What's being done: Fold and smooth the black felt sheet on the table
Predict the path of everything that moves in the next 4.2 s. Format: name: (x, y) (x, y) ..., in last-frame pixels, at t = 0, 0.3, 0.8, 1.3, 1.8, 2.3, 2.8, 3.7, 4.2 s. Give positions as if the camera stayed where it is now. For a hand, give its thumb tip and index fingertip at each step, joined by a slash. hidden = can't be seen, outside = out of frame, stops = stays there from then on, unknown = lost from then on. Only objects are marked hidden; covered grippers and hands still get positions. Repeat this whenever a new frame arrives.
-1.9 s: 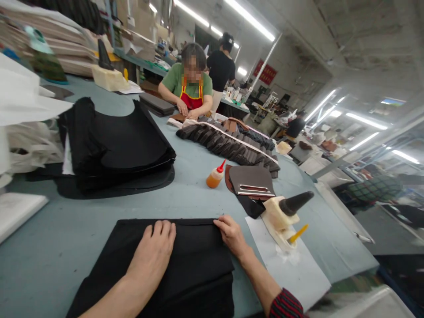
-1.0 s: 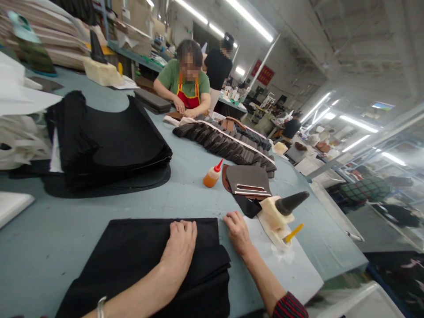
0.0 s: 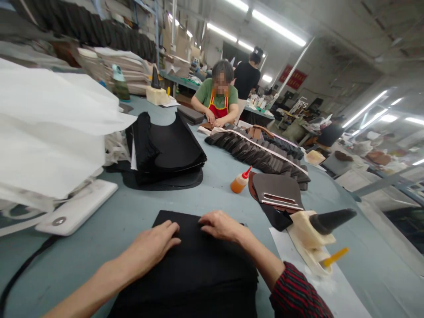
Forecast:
left hand: (176, 245)/(176, 244) (158, 229)/(162, 228) (157, 237)/(159, 236) (165, 213)/(166, 204) (158, 215)/(163, 216) (152, 220)/(159, 216) (164, 232)/(181, 216) (217, 236)/(222, 225) (204, 236)/(211, 221)
right hand: (206, 229)/(202, 226) (224, 251)/(225, 250) (180, 232)/(181, 223) (183, 222)/(186, 208) (191, 217)/(183, 218) (187, 223)/(171, 214) (225, 224)/(218, 224) (241, 231)/(236, 228) (249, 230)/(244, 228)

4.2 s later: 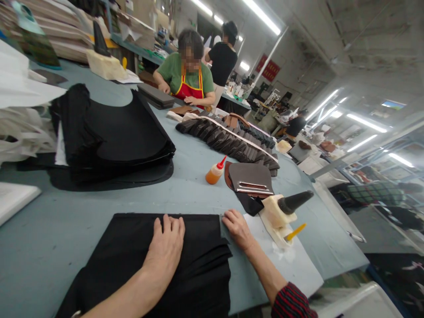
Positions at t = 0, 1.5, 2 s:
left hand: (173, 235)/(182, 218) (135, 290)/(129, 290) (103, 240)/(117, 239)
right hand: (224, 221)/(219, 219) (200, 239)/(202, 243) (141, 234)/(143, 220)

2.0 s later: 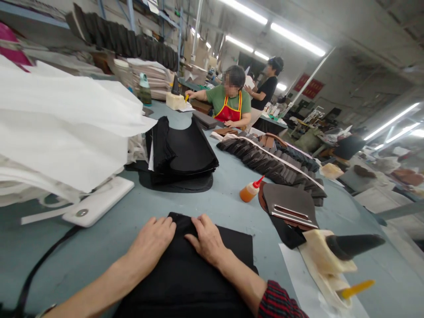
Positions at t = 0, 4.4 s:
black felt sheet: (193, 268) (203, 244)
right hand: (187, 235)/(190, 223) (202, 224)/(195, 223)

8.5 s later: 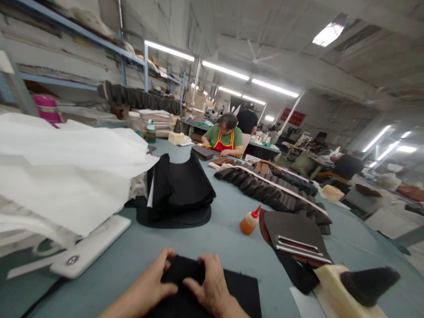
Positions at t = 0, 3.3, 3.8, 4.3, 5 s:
black felt sheet: (202, 296) (237, 281) (234, 294) (211, 305) outside
right hand: (187, 279)/(198, 261) (250, 290)/(254, 293) (251, 285)/(250, 284) (259, 296)/(256, 288) (251, 284)/(244, 283)

